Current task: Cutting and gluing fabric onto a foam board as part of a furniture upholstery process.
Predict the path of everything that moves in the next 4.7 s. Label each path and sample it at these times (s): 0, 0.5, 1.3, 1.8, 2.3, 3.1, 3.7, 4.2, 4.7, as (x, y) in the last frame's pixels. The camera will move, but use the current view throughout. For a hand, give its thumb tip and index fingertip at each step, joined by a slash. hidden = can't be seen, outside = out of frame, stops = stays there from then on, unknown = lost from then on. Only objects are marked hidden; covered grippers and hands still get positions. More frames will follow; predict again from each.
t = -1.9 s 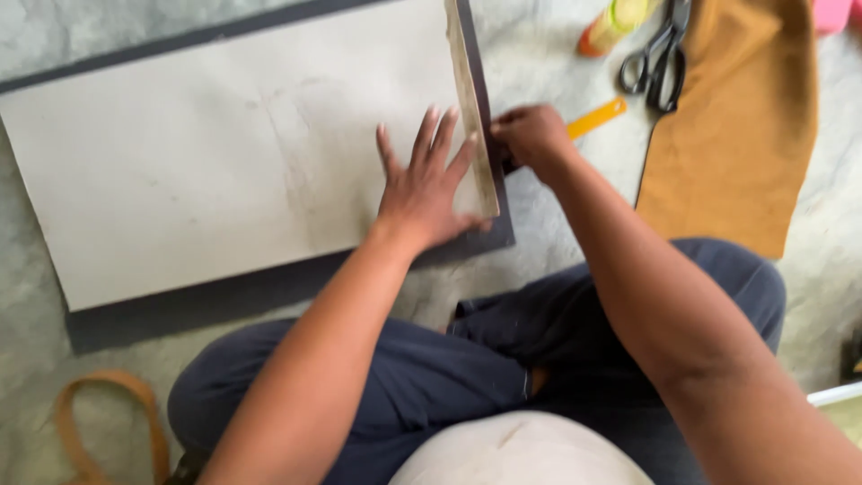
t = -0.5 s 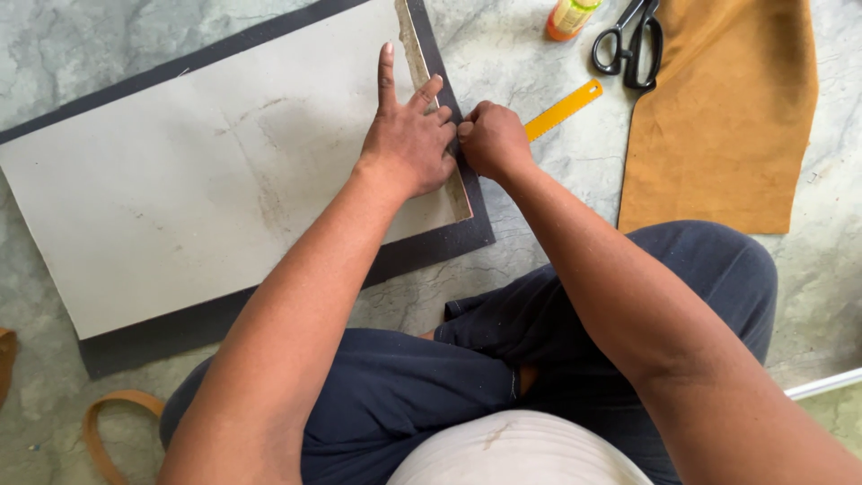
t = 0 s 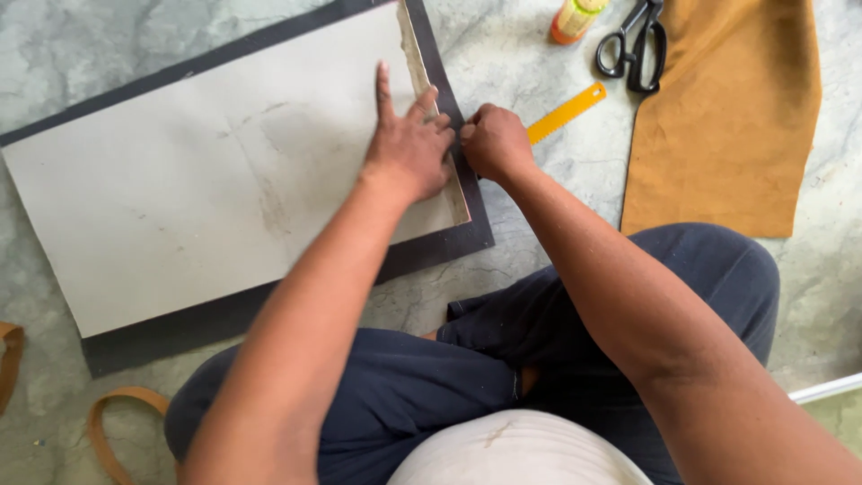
dark leather-like fabric sheet: (232, 314) (244, 305) (273, 296) (275, 296) (278, 297) (284, 292) (284, 289) stops
left hand: (447, 161)/(441, 134) (433, 168)/(433, 113) (441, 200)/(407, 127) (440, 198)/(409, 127) (441, 200)/(414, 130) (445, 200)/(419, 127) (446, 198)/(421, 126) stops
right hand: (467, 126)/(473, 127) (466, 125)/(467, 128) (465, 132)/(469, 130) (456, 133)/(461, 131) (447, 140)/(448, 138) (474, 168)/(444, 130) (488, 170)/(452, 132) (473, 175)/(478, 166) (480, 185)/(481, 174)

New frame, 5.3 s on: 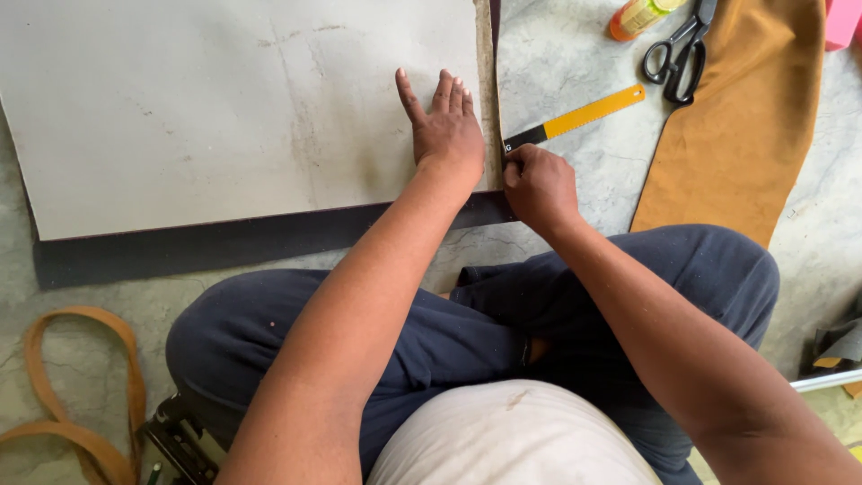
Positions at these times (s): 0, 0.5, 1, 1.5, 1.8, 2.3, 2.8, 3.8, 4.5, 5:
left hand: (459, 134)/(463, 86) (461, 126)/(464, 84) (475, 159)/(463, 82) (474, 161)/(462, 81) (472, 161)/(463, 81) (470, 164)/(460, 82) (472, 164)/(460, 82) (469, 163)/(455, 82) (467, 166)/(458, 81) (475, 165)/(461, 79)
right hand: (512, 162)/(509, 159) (501, 171)/(500, 172) (514, 221)/(501, 161) (520, 222)/(495, 164) (534, 185)/(508, 138) (514, 183)/(495, 116) (520, 182)/(503, 107) (510, 187)/(504, 102) (525, 121)/(547, 45) (495, 110)/(506, 78)

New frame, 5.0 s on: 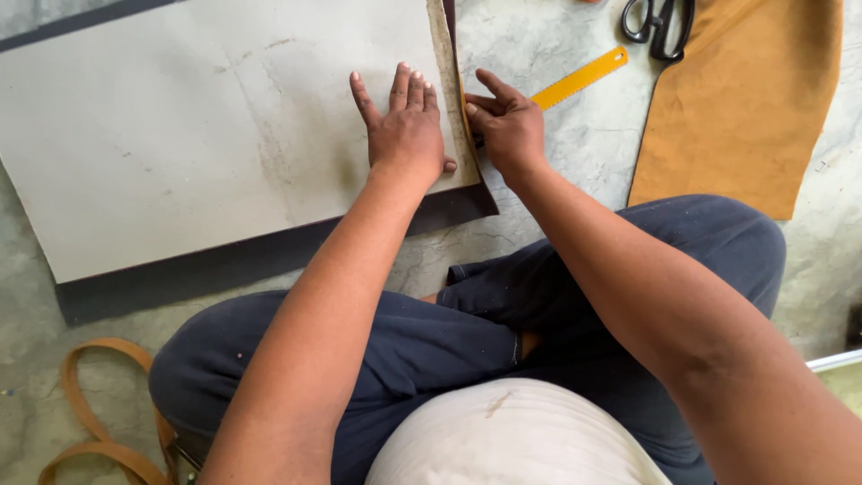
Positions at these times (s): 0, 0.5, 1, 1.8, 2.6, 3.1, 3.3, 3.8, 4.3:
right hand: (468, 106)/(478, 70) (462, 113)/(480, 71) (464, 122)/(495, 75) (468, 138)/(480, 117) (495, 72)/(497, 79) (503, 56)/(491, 84) (492, 66)/(485, 109) (473, 191)/(484, 180) (472, 182)/(478, 178)

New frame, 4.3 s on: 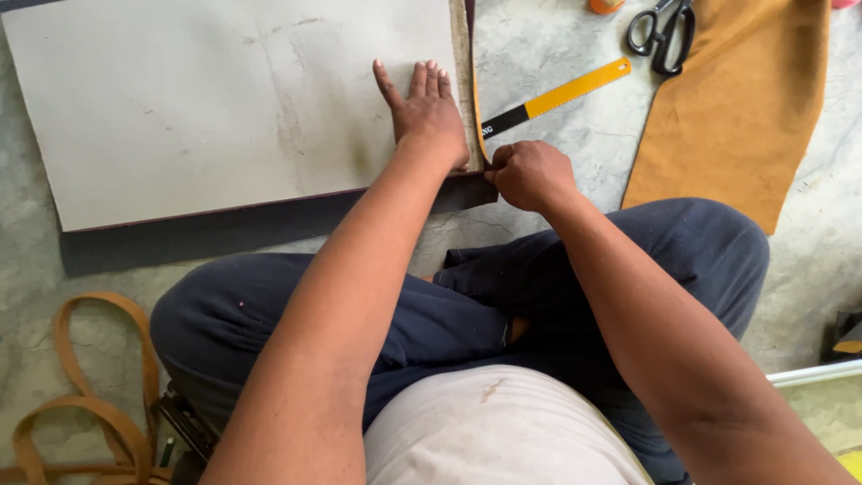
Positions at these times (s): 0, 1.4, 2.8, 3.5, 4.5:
dark leather-like fabric sheet: (269, 225) (278, 224) stops
left hand: (459, 165)/(439, 68) (480, 158)/(445, 65) stops
right hand: (489, 176)/(494, 173) (482, 197)/(488, 194) (510, 179)/(489, 116) (501, 163)/(483, 106) (473, 159)/(483, 85)

